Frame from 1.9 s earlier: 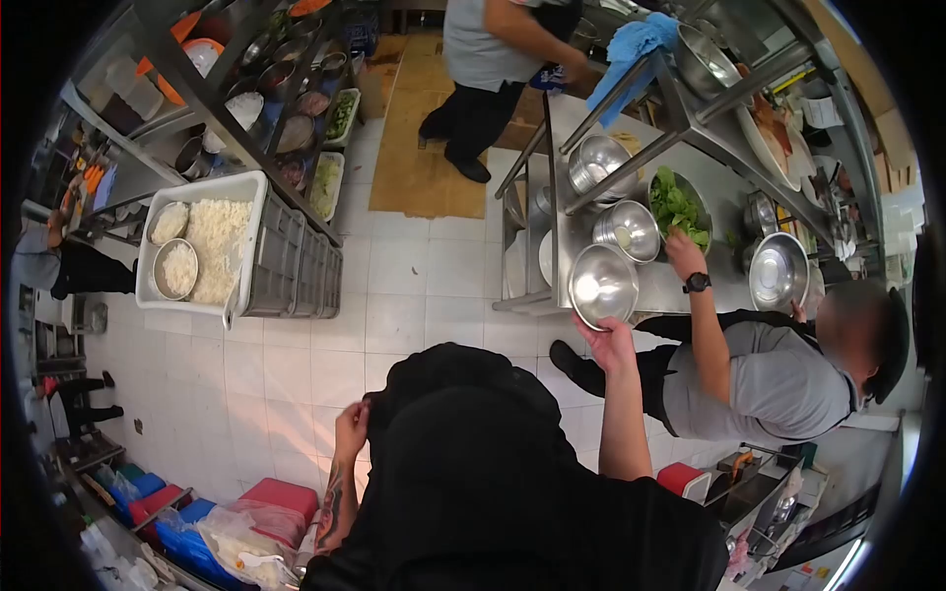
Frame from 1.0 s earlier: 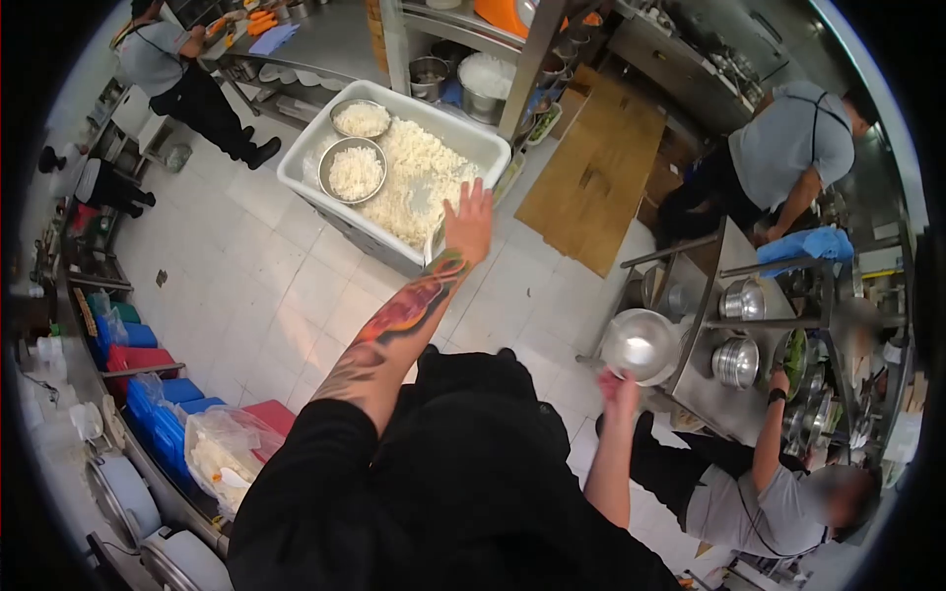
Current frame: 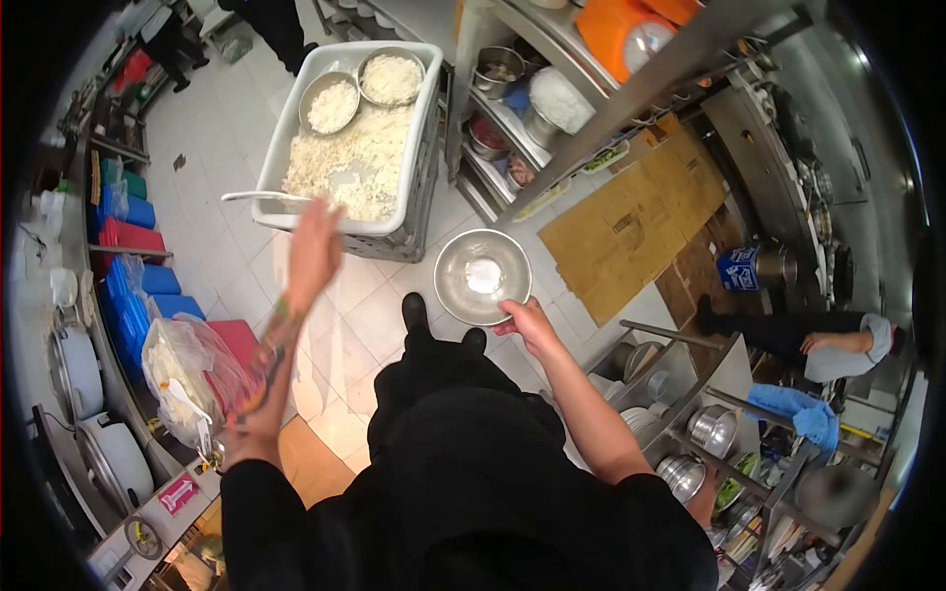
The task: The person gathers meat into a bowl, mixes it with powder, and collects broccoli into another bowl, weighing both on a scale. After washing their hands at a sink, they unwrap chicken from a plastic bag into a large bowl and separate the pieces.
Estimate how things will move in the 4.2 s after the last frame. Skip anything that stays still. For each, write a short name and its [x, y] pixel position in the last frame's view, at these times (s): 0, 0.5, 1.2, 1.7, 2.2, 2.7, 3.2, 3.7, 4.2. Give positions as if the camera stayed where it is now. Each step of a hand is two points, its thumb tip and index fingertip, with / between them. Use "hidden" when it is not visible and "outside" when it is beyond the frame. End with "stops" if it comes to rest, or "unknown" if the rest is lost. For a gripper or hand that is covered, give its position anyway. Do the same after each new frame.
small steel bowl: [482, 276] [467, 269] [481, 183] [488, 174] [498, 204] [523, 35] outside stops
portion of raw red meat slices: hidden hidden hidden [481, 175] [492, 198] [526, 50] [609, 11] outside outside
left hand: [334, 234]/[339, 199] [447, 280]/[444, 261] [472, 192]/[459, 186] [478, 186]/[466, 177] [473, 213]/[477, 192] outside/[480, 19] outside outside outside
right hand: [501, 300]/[492, 305] [487, 206]/[493, 195] [493, 130]/[494, 125] [478, 170]/[480, 160] [508, 199]/[503, 181] [692, 153]/[684, 144] [696, 184]/[684, 181] [774, 74]/[760, 67] outside

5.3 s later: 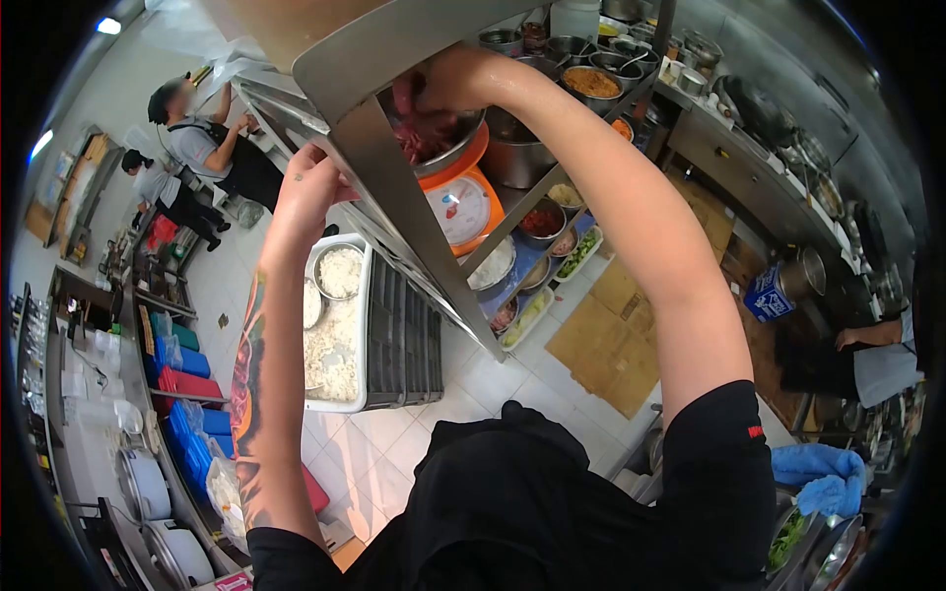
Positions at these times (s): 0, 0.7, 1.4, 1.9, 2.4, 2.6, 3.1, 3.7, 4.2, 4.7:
small steel bowl: [436, 127] [436, 127] [436, 127] [436, 127] [436, 127] [436, 127] [436, 127] [436, 127] [426, 128] [343, 152]
portion of raw red meat slices: [423, 139] [421, 132] [421, 136] [423, 132] [425, 141] [425, 141] [425, 141] [425, 141] [424, 140] [360, 157]
handful of raw red meat: hidden hidden hidden hidden [446, 82] [432, 95] [441, 77] [566, 105] [565, 286] [407, 394]
left hand: [347, 148]/[355, 142] [346, 142]/[356, 140] [327, 151]/[332, 144] [369, 109]/[364, 98] [372, 122]/[367, 103] [409, 98]/[404, 73] [372, 106]/[370, 97] [394, 125]/[409, 112] [357, 133]/[355, 119] [312, 155]/[322, 161]
right hand: [424, 123]/[405, 112] [417, 86]/[395, 72] [408, 84]/[411, 85] [371, 94]/[379, 89] [410, 22]/[396, 36] [397, 54]/[381, 62] [436, 10]/[424, 26] [576, 32]/[589, 62] [567, 212]/[575, 248] [399, 356]/[410, 372]

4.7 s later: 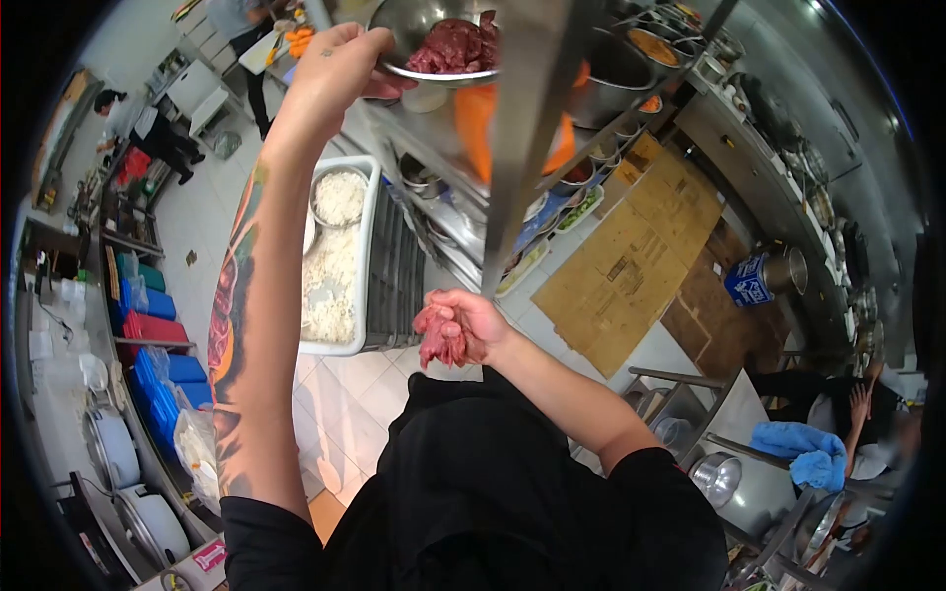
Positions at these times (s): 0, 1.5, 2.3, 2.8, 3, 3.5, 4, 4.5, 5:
small steel bowl: [440, 33] [377, 323] [503, 334] [564, 275] [575, 270] [542, 317] [503, 345] [562, 383] [589, 398]
portion of raw red meat slices: [452, 46] [377, 324] [500, 335] [557, 284] [567, 283] [534, 310] [503, 332] [553, 370] [573, 371]
pinch of white powder: hidden hidden hidden [564, 251] [564, 273] hidden hidden hidden hidden
left hand: [385, 33]/[390, 46] [361, 345]/[358, 339] [482, 353]/[467, 331] [548, 298]/[534, 266] [559, 295]/[544, 254] [518, 337]/[520, 288] [488, 349]/[480, 307] [539, 395]/[536, 340] [560, 416]/[563, 361]
right hand: [435, 288]/[448, 308] [430, 278]/[428, 275] [521, 186]/[519, 186] [561, 247]/[557, 237] [580, 279]/[579, 245] [532, 317]/[537, 284] [499, 355]/[490, 337] [559, 371]/[553, 361] [585, 373]/[591, 364]

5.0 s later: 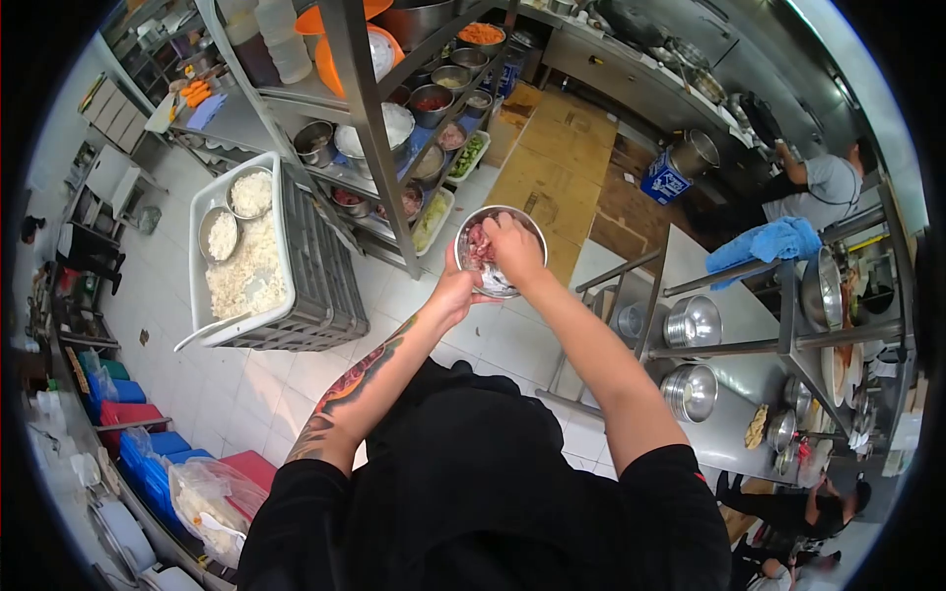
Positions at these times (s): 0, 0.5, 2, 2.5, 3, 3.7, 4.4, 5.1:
small steel bowl: [500, 251] [464, 217] [435, 158] [457, 151] [468, 240] [592, 428] [700, 496] [776, 400]
portion of raw red meat slices: [482, 245] [471, 235] [433, 198] [450, 187] [468, 262] [565, 398] [672, 480] [772, 399]
left hand: [481, 282]/[467, 236] [447, 243]/[440, 205] [435, 200]/[408, 183] [452, 184]/[431, 159] [447, 262]/[458, 224] [559, 428]/[585, 386] [682, 497]/[698, 471] [727, 448]/[724, 443]
right hand: [493, 241]/[495, 230] [474, 231]/[466, 228] [361, 134]/[355, 132] [456, 174]/[444, 161] [469, 262]/[459, 251] [568, 414]/[574, 404] [694, 497]/[699, 489] [718, 496]/[716, 490]

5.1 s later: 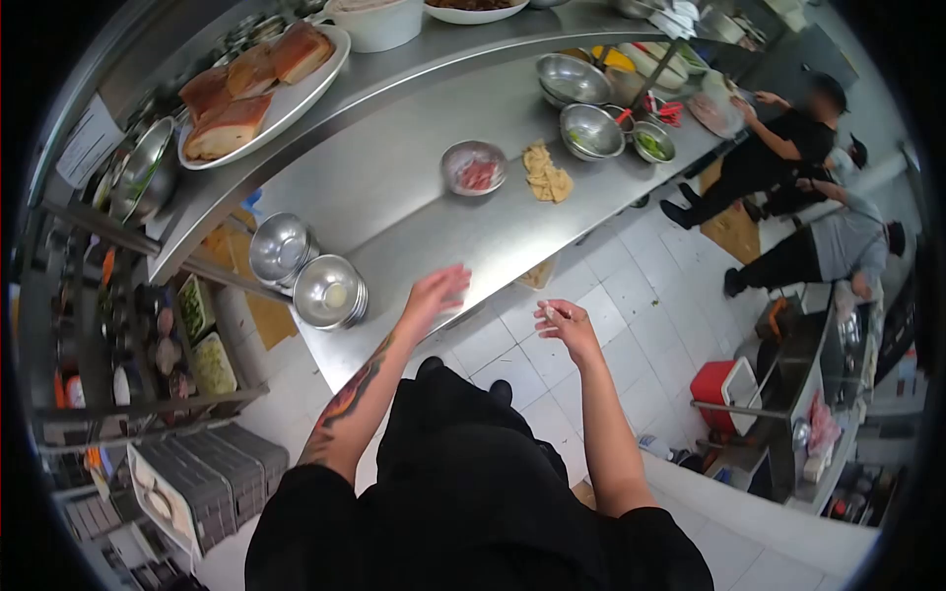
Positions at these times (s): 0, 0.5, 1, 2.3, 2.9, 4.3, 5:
small steel bowl: [281, 247] [281, 247] [259, 254] [220, 291] [215, 298] [221, 299] [191, 296]
bunch of broccoli florets: hidden hidden hidden hidden hidden [224, 299] [189, 291]
left hand: [452, 271]/[460, 262] [232, 295]/[234, 296] [238, 230]/[238, 227] [208, 314]/[210, 320] [198, 321]/[204, 321] [202, 304]/[194, 306] [182, 294]/[175, 286]
right hand: [548, 305]/[541, 301] [533, 312]/[527, 308] [341, 375]/[341, 369] [222, 286]/[224, 283] [217, 292]/[220, 289] [224, 291]/[226, 287] [195, 285]/[197, 282]

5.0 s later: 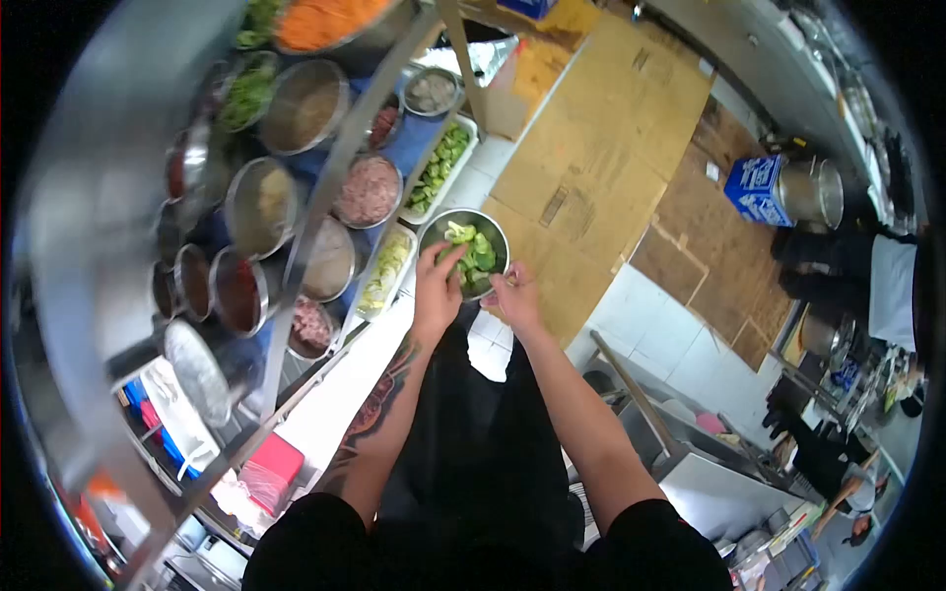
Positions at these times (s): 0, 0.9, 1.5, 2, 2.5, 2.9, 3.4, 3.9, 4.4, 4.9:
small steel bowl: [463, 254] hidden hidden hidden hidden [135, 558] [400, 410] [633, 270] [569, 243] [625, 307]
bunch of broccoli florets: [470, 253] hidden hidden hidden hidden [141, 559] [401, 406] [634, 270] [568, 242] [624, 304]
left hand: [459, 270]/[462, 241] [235, 515]/[231, 494] unknown

